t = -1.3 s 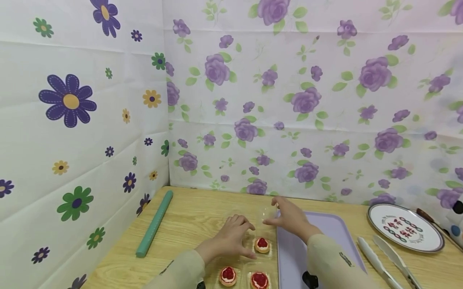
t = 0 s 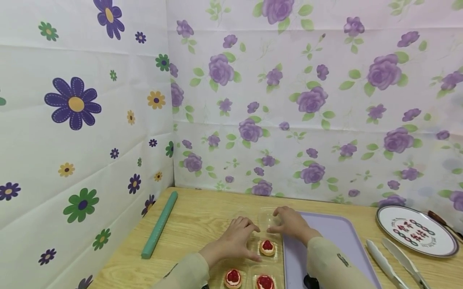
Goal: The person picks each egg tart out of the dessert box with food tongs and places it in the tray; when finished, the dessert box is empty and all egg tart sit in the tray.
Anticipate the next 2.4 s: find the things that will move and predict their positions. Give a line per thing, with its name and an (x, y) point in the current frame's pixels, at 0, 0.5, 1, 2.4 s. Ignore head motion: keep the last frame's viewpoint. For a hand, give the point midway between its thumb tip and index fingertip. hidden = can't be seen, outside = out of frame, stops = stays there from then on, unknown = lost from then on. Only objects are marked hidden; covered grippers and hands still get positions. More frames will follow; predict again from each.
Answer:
left hand: (258, 242) (257, 240) (253, 231) (252, 262)
right hand: (267, 222) (270, 217) (273, 209) (334, 247)

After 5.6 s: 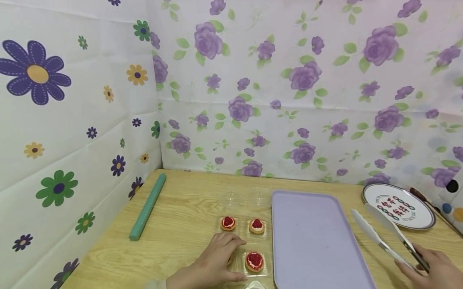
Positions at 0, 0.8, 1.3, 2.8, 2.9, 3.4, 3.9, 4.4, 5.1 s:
metal food tongs with white tips: (402, 250) (362, 248) (343, 249) (294, 254) (294, 254) (289, 250) (288, 251) (295, 247) (323, 240)
egg tart with red topping: (254, 261) (254, 261) (254, 261) (254, 261) (254, 261) (254, 261) (254, 259) (255, 252) (275, 238)
right hand: (399, 252) (360, 250) (339, 249) (291, 251) (291, 252) (290, 250) (289, 252) (291, 248) (317, 242)

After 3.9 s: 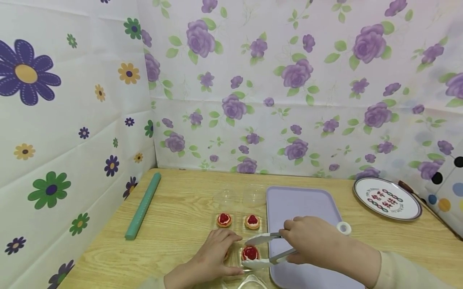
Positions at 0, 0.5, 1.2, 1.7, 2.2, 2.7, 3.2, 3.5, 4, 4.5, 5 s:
metal food tongs with white tips: (282, 245) (289, 242) (316, 234) (338, 238) (351, 250) (357, 255) (360, 257) (358, 247) (342, 234) (315, 231) (283, 236)
egg tart with red topping: (250, 254) (251, 247) (270, 233) (289, 233) (304, 244) (306, 249) (307, 251) (307, 251) (307, 251) (307, 251) hidden
right hand: (284, 246) (285, 242) (311, 236) (333, 239) (346, 253) (351, 256) (356, 255) (356, 247) (339, 236) (310, 230) (282, 233)

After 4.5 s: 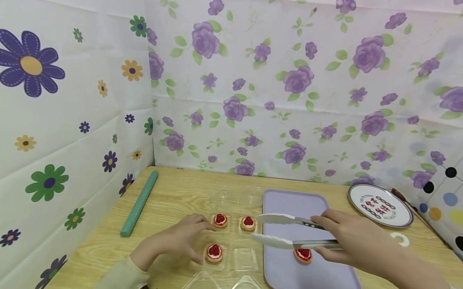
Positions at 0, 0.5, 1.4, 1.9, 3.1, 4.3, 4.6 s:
metal food tongs with white tips: (311, 234) (280, 238) (251, 245) (249, 244) (248, 244) (265, 234) (275, 231)
egg tart with red topping: (214, 253) (214, 253) (214, 253) (214, 253) (214, 252) (226, 236) (235, 229)
right hand: (307, 233) (279, 234) (251, 244) (248, 245) (247, 243) (261, 233) (272, 230)

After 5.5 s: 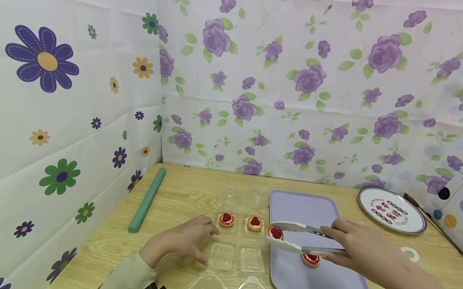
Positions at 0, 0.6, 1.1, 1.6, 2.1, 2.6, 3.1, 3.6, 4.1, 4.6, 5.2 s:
metal food tongs with white tips: (320, 242) (332, 254) (333, 262) (339, 264) (328, 237) (303, 223) (290, 222) (287, 220) (286, 220) (287, 220) (295, 220)
egg tart with red topping: (276, 233) (288, 246) (287, 252) stops
left hand: (212, 246) (212, 246) (213, 245) (214, 238) (226, 219) (242, 213) (244, 217) (246, 219) stops
right hand: (315, 242) (327, 258) (328, 262) (336, 262) (324, 237) (300, 223) (288, 222) (286, 221) (285, 222) (285, 222) (292, 220)

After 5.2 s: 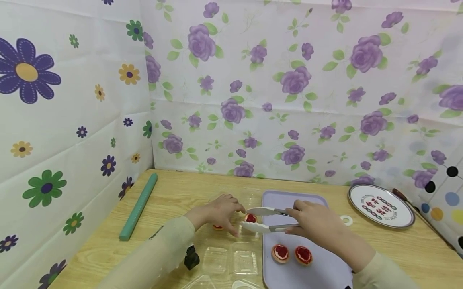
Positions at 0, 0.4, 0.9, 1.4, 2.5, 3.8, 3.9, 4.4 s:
metal food tongs with white tips: (285, 220) (295, 218) (313, 221) (328, 228) (337, 241) (316, 221) (309, 219) (278, 216)
egg tart with red topping: (250, 219) (258, 215) (274, 215) (288, 220) (296, 232) stops
left hand: (239, 222) (240, 222) (239, 222) (239, 221) (238, 219) (208, 215) stops
right hand: (282, 221) (291, 219) (310, 223) (324, 229) (332, 242) (313, 221) (307, 220) (276, 216)

